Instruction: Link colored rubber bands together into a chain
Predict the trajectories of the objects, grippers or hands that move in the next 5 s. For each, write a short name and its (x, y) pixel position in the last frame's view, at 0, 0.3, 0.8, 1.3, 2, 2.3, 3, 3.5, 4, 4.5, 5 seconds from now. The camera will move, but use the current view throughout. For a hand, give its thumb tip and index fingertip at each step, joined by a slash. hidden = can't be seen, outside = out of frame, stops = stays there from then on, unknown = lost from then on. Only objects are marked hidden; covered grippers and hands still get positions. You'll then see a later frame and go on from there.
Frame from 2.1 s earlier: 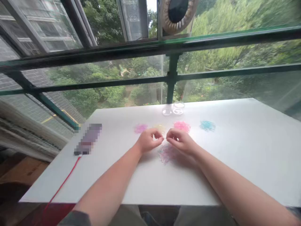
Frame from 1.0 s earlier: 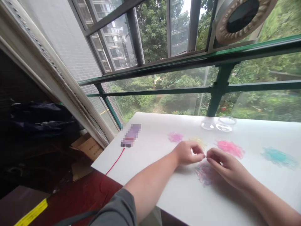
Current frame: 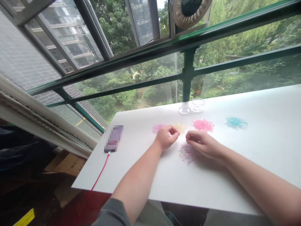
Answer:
left hand: (179, 134)/(178, 135) (184, 141)/(182, 141) (183, 140)/(182, 140) (185, 145)/(185, 145) (185, 141)/(184, 142) (184, 140)/(183, 141) (183, 140)/(182, 141) (185, 142)/(184, 143) (179, 133)/(178, 134) (173, 127)/(172, 130) (176, 129)/(175, 131)
right hand: (190, 142)/(191, 144) (189, 140)/(190, 140) (188, 139)/(190, 139) (190, 136)/(192, 136) (189, 141)/(188, 138) (190, 138)/(191, 139) (191, 136)/(193, 138) (188, 140)/(191, 142) (190, 135)/(193, 137) (189, 135)/(192, 137) (189, 135)/(191, 135)

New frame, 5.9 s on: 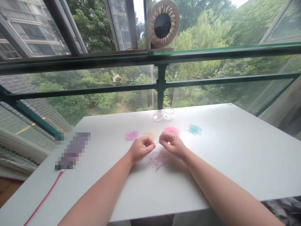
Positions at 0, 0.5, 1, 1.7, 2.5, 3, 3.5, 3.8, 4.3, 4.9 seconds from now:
small teal rubber band: (158, 143) (168, 132) (197, 125) hidden hidden hidden hidden hidden hidden hidden
left hand: (156, 146)/(153, 147) (153, 144)/(151, 146) (154, 144)/(152, 146) (154, 143)/(152, 144) (157, 156)/(158, 151) (157, 148)/(160, 147) (156, 145)/(156, 146) (155, 144)/(155, 145) stops
right hand: (161, 143)/(162, 144) (168, 132)/(170, 134) (199, 124)/(197, 125) (203, 113)/(200, 113) (169, 153)/(167, 152) (164, 148)/(165, 149) (158, 143)/(160, 145) (157, 146)/(159, 146) (158, 144)/(159, 145) (158, 144)/(160, 146)

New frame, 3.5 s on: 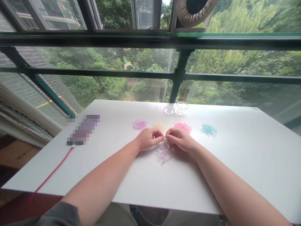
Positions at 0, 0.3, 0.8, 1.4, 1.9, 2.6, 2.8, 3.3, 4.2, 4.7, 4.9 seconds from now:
left hand: (164, 139)/(163, 140) (163, 138)/(162, 139) (163, 138)/(161, 139) (163, 139)/(160, 140) (160, 134)/(161, 137) (163, 141)/(162, 141) (163, 140)/(162, 141) (163, 141)/(161, 142) (159, 135)/(158, 136) (163, 146)/(163, 147) (161, 137)/(160, 138)

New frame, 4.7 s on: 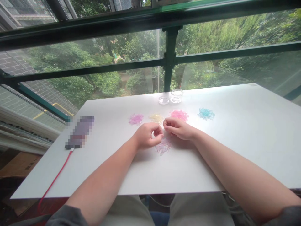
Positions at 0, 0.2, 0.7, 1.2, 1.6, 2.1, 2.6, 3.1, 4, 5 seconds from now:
small pink rubber band: (164, 131) (161, 127) (164, 132) (160, 126) (163, 130) (163, 128) (160, 124) (160, 124) (162, 128) (163, 130)
left hand: (161, 136)/(161, 137) (157, 128)/(157, 129) (161, 140)/(162, 142) (155, 125)/(155, 126) (161, 133)/(160, 135) (160, 131)/(159, 132) (156, 124)/(155, 126) (156, 124)/(155, 126) (159, 128)/(157, 130) (163, 132)/(160, 133)

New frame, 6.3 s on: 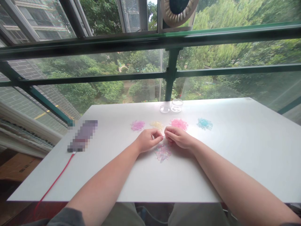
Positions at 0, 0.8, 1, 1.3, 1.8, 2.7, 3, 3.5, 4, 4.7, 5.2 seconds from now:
small pink rubber band: (164, 136) (161, 132) (160, 131) (159, 130) (162, 133) (166, 131) (166, 131) (181, 120) (181, 124) hidden hidden
left hand: (163, 139)/(162, 140) (158, 131)/(155, 133) (153, 127)/(151, 130) (150, 125)/(149, 128) (160, 133)/(158, 134) (163, 137)/(160, 138) (163, 137)/(160, 138) (161, 137)/(160, 138) (162, 138)/(160, 139) (163, 145)/(163, 141) (163, 148)/(164, 141)
right hand: (164, 133)/(170, 138) (165, 134)/(168, 137) (165, 134)/(168, 137) (165, 133)/(168, 137) (164, 136)/(165, 135) (171, 128)/(171, 131) (172, 127)/(172, 130) (182, 120)/(181, 121) (185, 123)/(181, 123) (189, 122)/(180, 119) (186, 120)/(182, 115)

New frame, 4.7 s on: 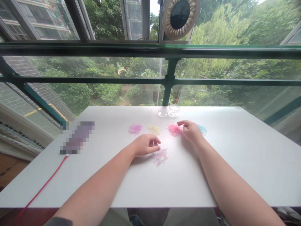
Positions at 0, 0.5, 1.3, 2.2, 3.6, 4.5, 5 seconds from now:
left hand: (159, 149)/(160, 145) (160, 152)/(160, 146) (157, 151)/(161, 148) (160, 147)/(159, 148) (160, 144)/(160, 143) (161, 143)/(160, 143) (159, 141)/(158, 142)
right hand: (185, 128)/(177, 124) (182, 125)/(178, 120) (170, 148)/(168, 149) (166, 145)/(167, 146) (163, 145)/(166, 145) stops

